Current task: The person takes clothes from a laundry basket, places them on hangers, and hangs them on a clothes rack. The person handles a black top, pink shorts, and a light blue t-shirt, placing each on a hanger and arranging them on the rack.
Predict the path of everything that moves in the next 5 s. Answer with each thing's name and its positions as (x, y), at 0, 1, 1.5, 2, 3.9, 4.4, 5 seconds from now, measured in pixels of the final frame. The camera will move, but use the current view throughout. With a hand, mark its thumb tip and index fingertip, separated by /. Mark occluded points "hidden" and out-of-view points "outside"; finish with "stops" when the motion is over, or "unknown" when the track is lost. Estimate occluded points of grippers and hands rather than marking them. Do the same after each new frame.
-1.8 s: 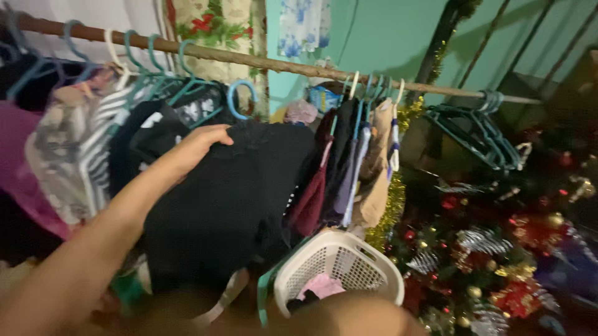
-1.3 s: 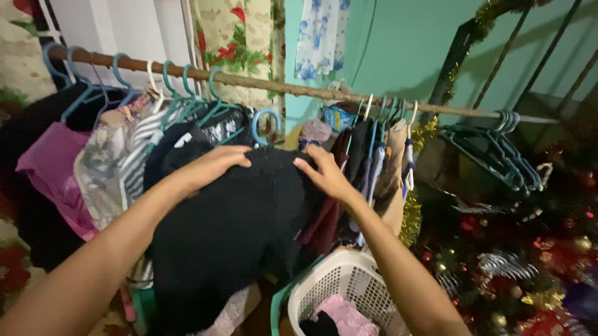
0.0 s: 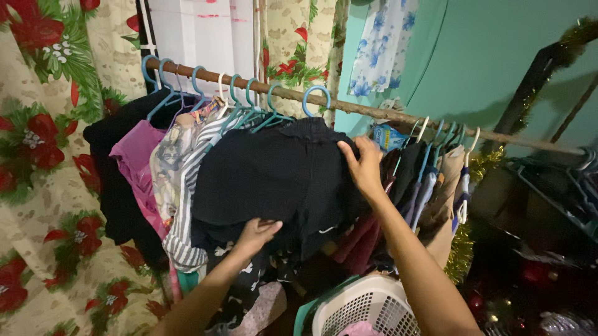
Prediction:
black garment: (280, 187) (284, 184) (294, 198) (289, 205) (296, 169) stops
light blue plastic hanger: (313, 110) (330, 109) (322, 129) (316, 123) (306, 104) hidden hidden
left hand: (280, 225)/(275, 229) (293, 256)/(277, 256) (279, 174)/(274, 152) (277, 160)/(274, 152) (291, 154)/(289, 126) (361, 242)/(370, 229) outside
right hand: (341, 145)/(353, 149) (350, 146)/(361, 152) (346, 161)/(359, 166) (338, 160)/(355, 145) unknown

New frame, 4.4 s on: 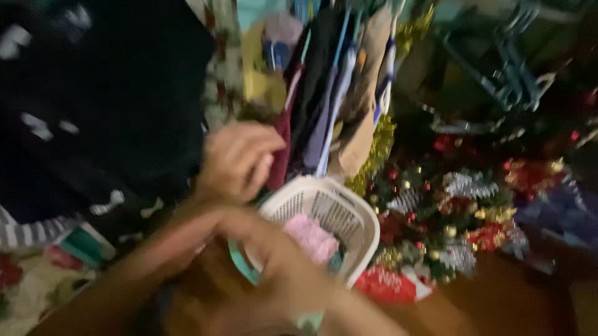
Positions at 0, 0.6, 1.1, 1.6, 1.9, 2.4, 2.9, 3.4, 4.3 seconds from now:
pink shorts: (311, 238) (311, 238) (318, 245) (317, 212) (330, 206) (344, 188) (334, 208) (347, 199) (341, 187)
left hand: (269, 165)/(277, 147) (289, 251)/(289, 253) (290, 271)/(287, 268) (325, 233)/(331, 233) (318, 216)/(319, 206) (336, 214)/(338, 209) (344, 195)/(345, 195) (369, 175)/(380, 161) (340, 153)/(359, 172)
right hand: (202, 320)/(185, 277) (320, 263)/(321, 258) (324, 278)/(320, 268) (323, 251)/(318, 243) (350, 201)/(350, 198) (399, 178)/(404, 173) (389, 200)/(384, 192) (387, 185)/(389, 170) (396, 212)/(375, 196)

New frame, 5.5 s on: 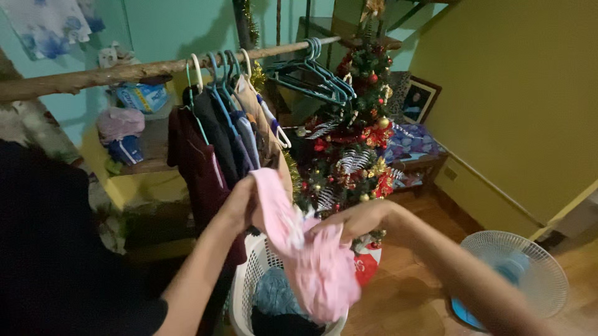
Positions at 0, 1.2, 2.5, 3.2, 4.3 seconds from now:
pink shorts: (308, 252) (280, 198) (314, 198) (307, 195) (291, 177)
left hand: (265, 179)/(280, 175) (246, 176)/(242, 167) (286, 168)/(286, 153) (241, 180)/(255, 167) (264, 158)/(252, 152)
right hand: (338, 240)/(310, 230) (342, 142)/(340, 141) (307, 133)/(299, 125) (337, 106)/(333, 100) (293, 112)/(283, 111)

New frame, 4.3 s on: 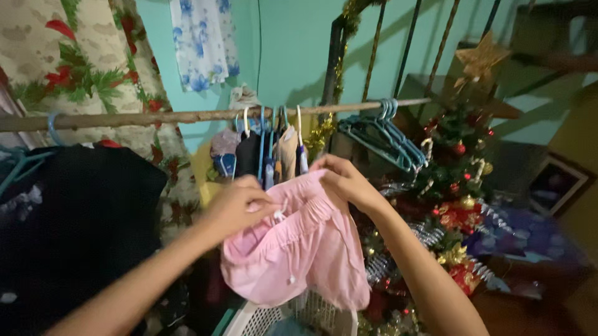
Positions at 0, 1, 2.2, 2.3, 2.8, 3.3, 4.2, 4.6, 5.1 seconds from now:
pink shorts: (299, 245) (300, 265) (298, 253) (293, 256) (281, 282) (229, 296) (221, 273) (232, 267) (224, 276)
teal plastic hanger: hidden hidden (379, 133) (380, 133) (388, 162) (331, 209) (271, 189) (248, 192) (213, 203)
left hand: (275, 217)/(270, 207) (290, 205)/(294, 192) (288, 212)/(294, 205) (285, 214)/(291, 209) (273, 239)/(272, 220) (215, 236)/(224, 218) (225, 194)/(224, 184) (203, 194)/(197, 191) (168, 212)/(156, 209)
right hand: (323, 178)/(313, 175) (307, 205)/(304, 193) (384, 140)/(389, 136) (383, 141)/(391, 136) (422, 157)/(434, 154) (448, 218)/(449, 220) (359, 213)/(369, 208) (283, 252)/(281, 244) (314, 210)/(301, 210)

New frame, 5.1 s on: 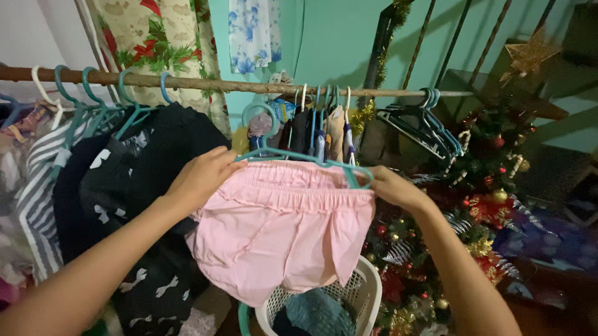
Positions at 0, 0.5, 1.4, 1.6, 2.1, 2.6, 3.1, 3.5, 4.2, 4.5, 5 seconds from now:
pink shorts: (280, 229) (279, 214) (295, 227) (294, 225) (313, 217) (309, 228) (308, 229) (317, 233) (293, 215) (298, 217) (302, 219)
teal plastic hanger: (276, 166) (278, 179) (308, 190) (310, 193) (325, 187) (328, 189) (324, 192) (322, 191) (305, 177) (302, 173) (305, 178)
left hand: (243, 166)/(232, 164) (249, 176)/(239, 171) (279, 184)/(276, 177) (268, 174)/(274, 167) (252, 170)/(255, 160) (234, 180)/(232, 170) (260, 177)/(261, 172) (271, 190)/(271, 185) (258, 176)/(256, 165) (255, 178)/(257, 172) (262, 187)/(259, 181)
right hand: (361, 183)/(348, 183) (367, 166)/(372, 171) (317, 139)/(326, 147) (320, 148)/(333, 151) (338, 136)/(346, 145) (353, 139)/(362, 148) (342, 143)/(351, 150) (335, 139)/(337, 146) (332, 176)/(339, 174) (343, 173)/(346, 164) (349, 173)/(350, 162)

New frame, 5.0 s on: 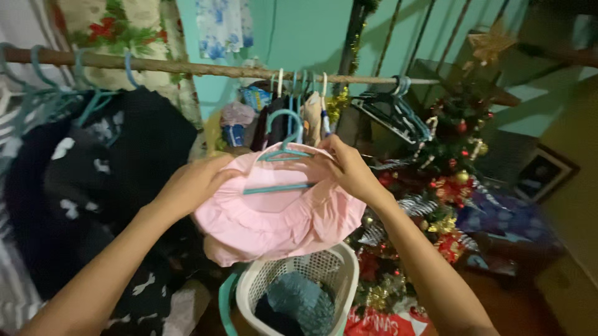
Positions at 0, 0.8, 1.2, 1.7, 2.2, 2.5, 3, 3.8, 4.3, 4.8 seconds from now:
pink shorts: (278, 207) (280, 206) (277, 204) (195, 203) (196, 197) (194, 187) (193, 172) (202, 171) (203, 165) (199, 179)
teal plastic hanger: (280, 165) (282, 158) (271, 152) (212, 131) (186, 118) (185, 110) (184, 103) (193, 107) stops
left hand: (235, 176)/(233, 170) (237, 154)/(231, 150) (278, 150)/(267, 150) (199, 132)/(201, 140) (181, 122)/(184, 127) (182, 111)/(182, 117) (185, 103)/(183, 107) (194, 171)/(152, 139) (199, 231)/(176, 214) (163, 251)/(160, 235)
right hand: (324, 160)/(324, 148) (344, 183)/(340, 185) (305, 194)/(313, 201) (275, 208)/(275, 198) (229, 197)/(228, 190) (224, 192)/(221, 186) (223, 196)/(221, 191) (217, 215)/(222, 208) (203, 228)/(197, 230) (221, 219)/(217, 226)

